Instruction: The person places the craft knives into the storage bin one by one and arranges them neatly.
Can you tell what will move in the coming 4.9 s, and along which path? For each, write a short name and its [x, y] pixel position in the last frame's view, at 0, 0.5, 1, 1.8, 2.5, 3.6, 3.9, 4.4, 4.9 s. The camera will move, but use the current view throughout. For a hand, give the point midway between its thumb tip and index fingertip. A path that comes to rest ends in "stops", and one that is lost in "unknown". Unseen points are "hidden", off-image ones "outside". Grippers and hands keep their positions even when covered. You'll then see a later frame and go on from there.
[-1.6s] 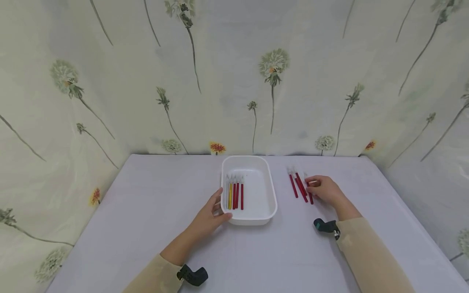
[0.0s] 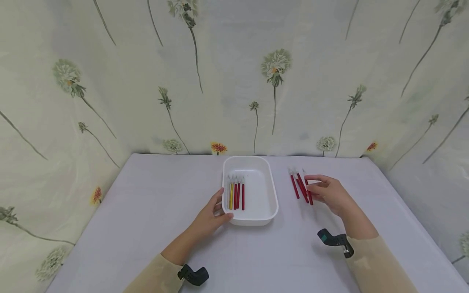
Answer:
red craft knife: [308, 189] [302, 189] [289, 190] [265, 188] [254, 190] [249, 189] stops
right hand: [312, 180] [304, 181] [292, 180] [270, 179] [260, 181] [256, 183] stops

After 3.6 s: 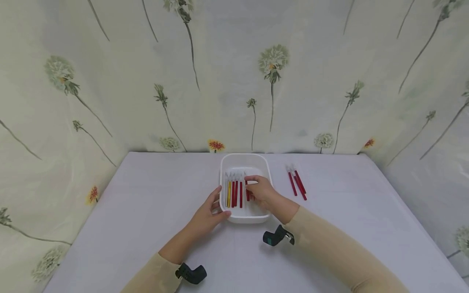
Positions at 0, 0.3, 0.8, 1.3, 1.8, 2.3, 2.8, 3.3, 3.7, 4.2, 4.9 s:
right hand: [254, 181] [254, 182] [253, 182] [253, 182] [254, 183] [254, 181] [254, 175] [263, 171] [278, 170] [298, 172] [306, 174]

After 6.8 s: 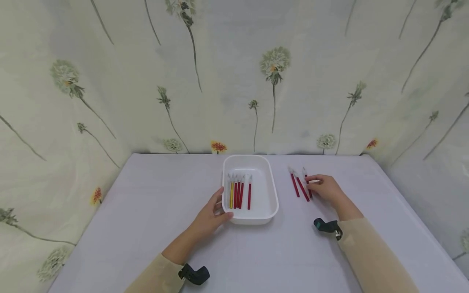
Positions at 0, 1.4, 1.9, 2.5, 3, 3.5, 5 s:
red craft knife: [308, 184] [299, 185] [284, 181] [268, 180] [257, 181] [248, 184] [246, 187]
right hand: [312, 181] [304, 182] [290, 178] [274, 177] [264, 177] [255, 180] [254, 183]

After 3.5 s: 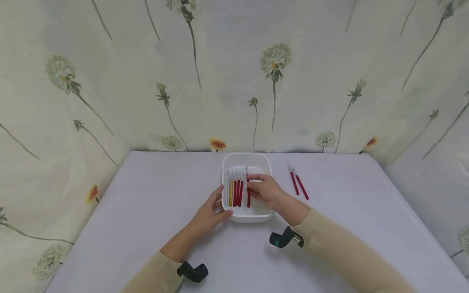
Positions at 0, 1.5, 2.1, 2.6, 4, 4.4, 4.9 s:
right hand: [255, 178] [253, 181] [253, 181] [254, 182] [281, 171] [295, 173] [305, 175]

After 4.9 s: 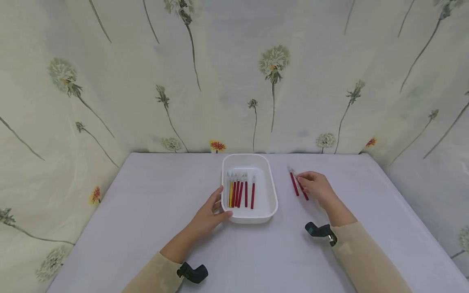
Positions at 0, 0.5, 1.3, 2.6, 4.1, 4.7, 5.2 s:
red craft knife: [301, 185] [301, 185] [302, 185] [303, 186] [285, 182] [270, 179] [257, 180]
right hand: [304, 176] [305, 179] [304, 182] [308, 181] [290, 176] [276, 173] [263, 175]

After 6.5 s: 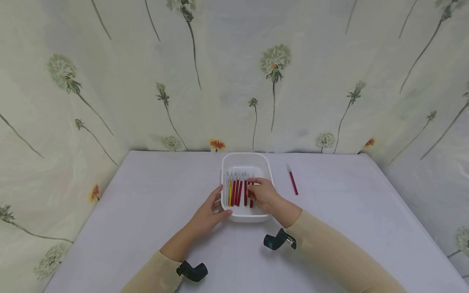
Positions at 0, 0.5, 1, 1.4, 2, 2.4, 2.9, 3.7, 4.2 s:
right hand: [256, 181] [256, 182] [256, 182] [257, 182] [257, 175] [264, 171] [280, 167] [298, 167] [298, 169]

